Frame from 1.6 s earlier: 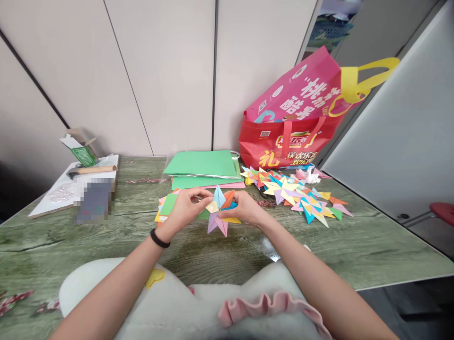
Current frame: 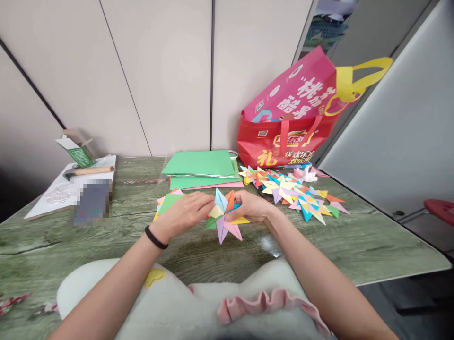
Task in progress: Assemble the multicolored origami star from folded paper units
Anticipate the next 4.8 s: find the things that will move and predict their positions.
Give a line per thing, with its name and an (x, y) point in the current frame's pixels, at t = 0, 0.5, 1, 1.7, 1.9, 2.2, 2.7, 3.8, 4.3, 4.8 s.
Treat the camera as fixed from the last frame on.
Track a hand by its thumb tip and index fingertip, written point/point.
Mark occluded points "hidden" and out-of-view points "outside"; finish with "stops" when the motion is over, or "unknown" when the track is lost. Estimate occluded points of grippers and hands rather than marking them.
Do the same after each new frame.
multicolored origami star: (225, 215) (227, 218) (225, 218) (225, 218) (225, 219) (225, 219) (225, 216) (218, 199) stops
left hand: (209, 208)/(215, 211) (208, 208)/(218, 212) (211, 210)/(215, 214) (207, 208)/(219, 213) (208, 208)/(219, 214) (208, 206)/(217, 213) (208, 205)/(217, 213) (217, 199)/(211, 205) (216, 200)/(212, 203) (216, 199)/(210, 200)
right hand: (227, 224)/(221, 211) (230, 225)/(223, 214) (229, 226)/(221, 214) (229, 226)/(222, 214) (229, 227)/(222, 214) (229, 225)/(222, 214) (227, 224)/(222, 213) (218, 195)/(218, 196) (219, 192)/(219, 193) (220, 190)/(221, 194)

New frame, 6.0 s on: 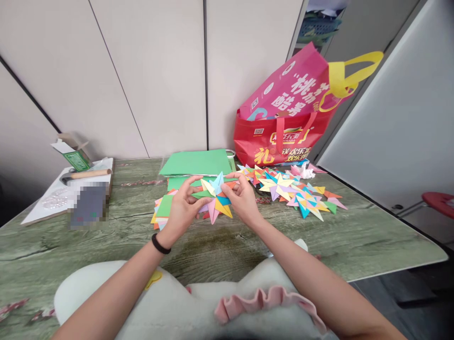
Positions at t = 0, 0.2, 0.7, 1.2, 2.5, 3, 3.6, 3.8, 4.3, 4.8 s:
multicolored origami star: (215, 197) (214, 198) (214, 198) (214, 199) (212, 209) (213, 208) (213, 207) (214, 206) (214, 204) (215, 200)
left hand: (211, 197)/(202, 178) (211, 198)/(202, 178) (211, 198)/(202, 179) (212, 199)/(205, 182) (205, 196)/(203, 201) (205, 202)/(204, 196) (208, 201)/(203, 199) (208, 201)/(204, 195) (213, 202)/(205, 190) (213, 203)/(207, 187)
right hand: (221, 185)/(225, 181) (220, 187)/(217, 184) (218, 189)/(212, 186) (216, 194)/(213, 191) (211, 206)/(208, 201) (211, 216)/(209, 198) (211, 216)/(210, 191) (211, 214)/(211, 192) (211, 212)/(213, 194) (212, 206)/(216, 190)

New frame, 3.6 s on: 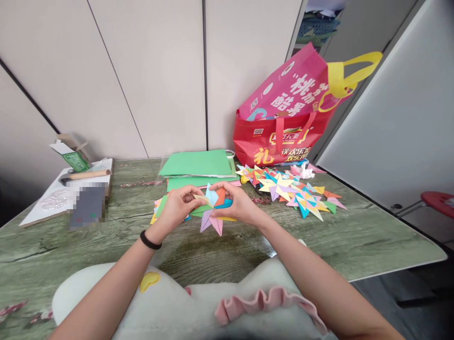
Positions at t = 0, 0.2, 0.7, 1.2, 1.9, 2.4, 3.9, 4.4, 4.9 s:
multicolored origami star: (213, 208) (214, 207) (214, 205) (215, 201) (209, 197) (211, 199) (207, 198) stops
left hand: (208, 202)/(203, 199) (208, 202)/(204, 196) (212, 203)/(205, 191) (213, 204)/(207, 187) (211, 200)/(207, 190) (211, 200)/(211, 194) (210, 194)/(205, 196) (207, 193)/(203, 198) (208, 194)/(203, 199)
right hand: (211, 217)/(210, 191) (211, 214)/(211, 193) (211, 212)/(213, 194) (212, 207)/(216, 190) (217, 190)/(215, 179) (216, 191)/(218, 190) (211, 201)/(216, 180) (212, 200)/(218, 178) (211, 200)/(211, 190)

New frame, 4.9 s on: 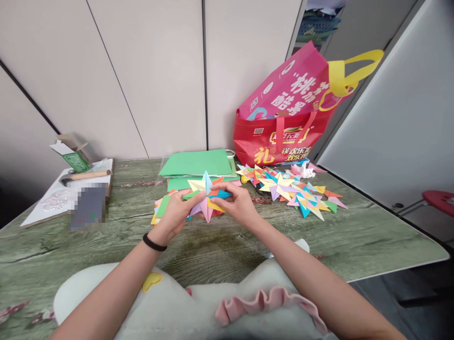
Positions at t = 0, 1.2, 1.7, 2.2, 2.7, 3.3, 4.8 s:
multicolored origami star: (207, 196) (210, 199) (210, 199) (210, 200) (210, 201) (208, 206) (211, 208)
left hand: (208, 194)/(203, 199) (215, 204)/(211, 203) (217, 206)/(212, 211) (208, 196)/(204, 202) (204, 194)/(197, 186) (202, 196)/(206, 193) (207, 201)/(205, 204)

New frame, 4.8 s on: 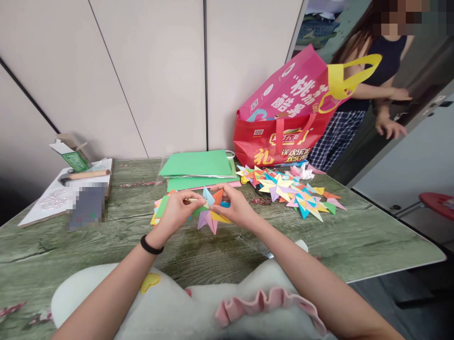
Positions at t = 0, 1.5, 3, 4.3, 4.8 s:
multicolored origami star: (211, 209) (213, 202) (207, 199) (202, 196) (203, 197)
right hand: (210, 208)/(210, 194) (212, 198)/(212, 198) (210, 204)/(215, 201) (208, 207)/(215, 204) (208, 201)/(214, 202)

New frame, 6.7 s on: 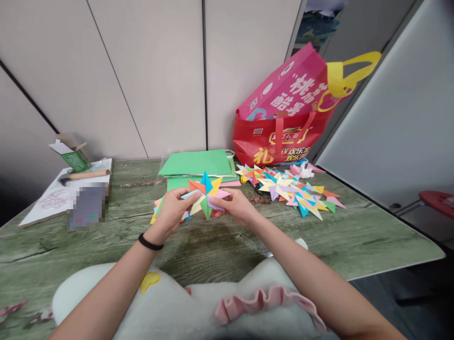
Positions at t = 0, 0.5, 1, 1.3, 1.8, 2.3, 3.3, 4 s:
multicolored origami star: (206, 195) (205, 201) (199, 195) (199, 195) (201, 198) (202, 197) (208, 199) (217, 201)
left hand: (204, 194)/(203, 195) (205, 196)/(202, 197) (200, 190)/(191, 197) (201, 191)/(196, 192) (203, 194)/(197, 195) (205, 194)/(198, 199) (209, 200)/(206, 203) (216, 208)/(210, 211)
right hand: (209, 201)/(208, 198) (207, 202)/(209, 199) (204, 209)/(210, 210) (206, 206)/(209, 208) (204, 207)/(207, 215) (204, 205)/(209, 213) (209, 202)/(210, 197) (217, 190)/(218, 190)

